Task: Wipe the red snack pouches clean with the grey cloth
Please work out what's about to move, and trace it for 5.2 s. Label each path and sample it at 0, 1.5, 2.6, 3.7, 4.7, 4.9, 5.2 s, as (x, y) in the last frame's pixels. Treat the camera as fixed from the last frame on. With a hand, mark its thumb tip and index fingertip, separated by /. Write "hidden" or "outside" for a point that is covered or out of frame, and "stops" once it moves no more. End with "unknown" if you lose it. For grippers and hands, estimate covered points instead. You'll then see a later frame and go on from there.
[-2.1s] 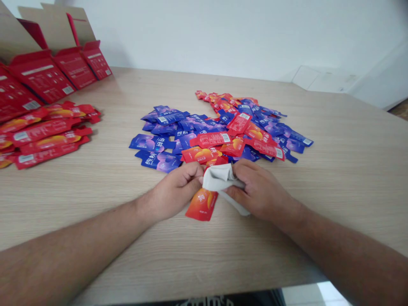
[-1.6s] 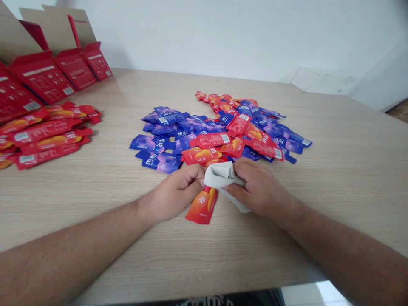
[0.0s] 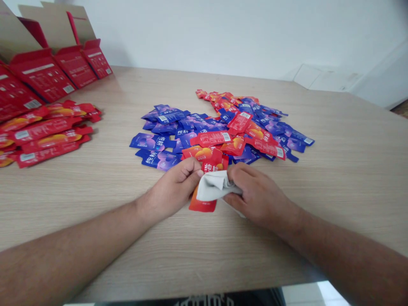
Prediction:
red snack pouch: (204, 205) (206, 175) (205, 201) (206, 201) (208, 183) (210, 174) (207, 202)
grey cloth: (216, 186) (211, 197) (218, 182) (218, 182) (202, 223) (210, 197) (219, 181)
right hand: (223, 196)/(225, 191) (222, 202)/(221, 196) (225, 192)/(227, 187) (225, 195)/(226, 189) (220, 212)/(214, 208) (222, 204)/(218, 200) (226, 191)/(225, 185)

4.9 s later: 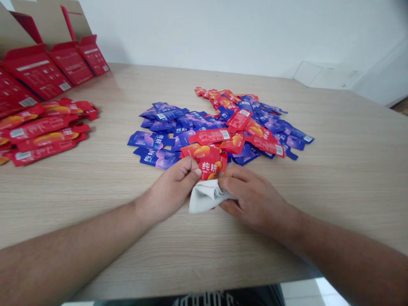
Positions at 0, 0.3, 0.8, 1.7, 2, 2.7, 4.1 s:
red snack pouch: (208, 173) (205, 201) (208, 192) (210, 193) (208, 195) (208, 181) (199, 197)
grey cloth: (208, 196) (218, 180) (224, 170) (229, 164) (223, 174) (204, 215) (228, 198)
left hand: (204, 171)/(197, 179) (206, 173)/(198, 181) (207, 178)/(203, 184) (209, 182)/(203, 191) (211, 181)/(205, 188) (206, 173)/(199, 181) (213, 192)/(214, 191)
right hand: (220, 202)/(217, 198) (225, 189)/(224, 183) (226, 180)/(232, 177) (228, 170)/(238, 168) (225, 179)/(233, 176) (219, 210)/(220, 210) (225, 210)/(218, 200)

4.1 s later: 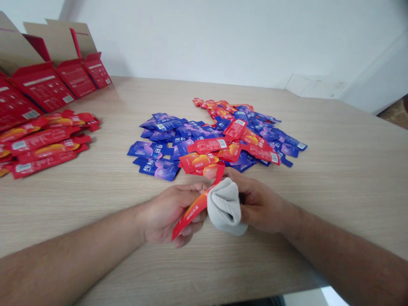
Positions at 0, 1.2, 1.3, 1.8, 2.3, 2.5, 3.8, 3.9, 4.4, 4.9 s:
red snack pouch: (198, 206) (206, 206) (206, 208) (209, 197) (211, 185) (210, 200) (211, 185) (204, 209) (205, 214) (207, 189)
grey cloth: (225, 207) (228, 198) (228, 199) (232, 182) (208, 212) (223, 179) (207, 212) (216, 189) (212, 195) (203, 224)
left hand: (211, 200)/(213, 199) (207, 192)/(204, 202) (208, 193)/(204, 202) (203, 186)/(198, 197) (206, 188)/(201, 198) (207, 190)/(201, 200) (206, 186)/(199, 196) (205, 185)/(199, 195) (204, 183)/(197, 192) (203, 183)/(196, 191)
right hand: (222, 218)/(216, 208) (218, 194)/(215, 187) (218, 194)/(215, 188) (226, 177)/(232, 174) (223, 206)/(225, 206) (226, 188)/(233, 185) (222, 209)/(224, 207) (223, 201)/(224, 197) (221, 206)/(222, 201) (219, 214)/(219, 211)

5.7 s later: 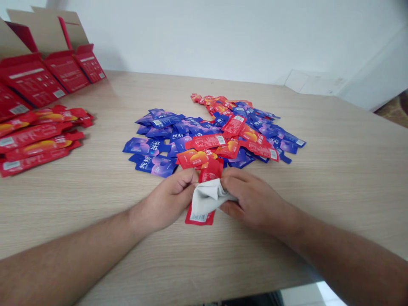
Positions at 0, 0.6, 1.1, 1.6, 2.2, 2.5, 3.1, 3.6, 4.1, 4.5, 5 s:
red snack pouch: (201, 216) (203, 199) (202, 207) (204, 195) (204, 198) (203, 206) (203, 202) (203, 203) (204, 197) (204, 199) (203, 204)
grey cloth: (210, 196) (219, 177) (214, 186) (222, 173) (220, 177) (215, 186) (217, 181) (217, 182) (220, 175) (219, 177) (215, 184)
right hand: (220, 196)/(225, 193) (221, 186)/(229, 183) (221, 190)/(227, 186) (222, 183)/(231, 180) (222, 186)/(228, 182) (221, 190)/(227, 186) (221, 187)/(228, 184) (221, 189)/(227, 185) (222, 184)/(229, 182) (221, 185)/(229, 182) (221, 188)/(227, 185)

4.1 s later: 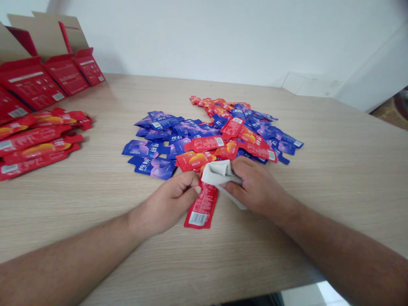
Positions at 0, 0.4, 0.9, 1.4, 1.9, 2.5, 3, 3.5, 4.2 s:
red snack pouch: (205, 198) (204, 200) (203, 206) (205, 197) (203, 208) (206, 200) (205, 204) (205, 199) (206, 200)
grey cloth: (221, 176) (220, 178) (216, 185) (222, 174) (215, 188) (221, 176) (218, 182) (222, 173) (222, 175)

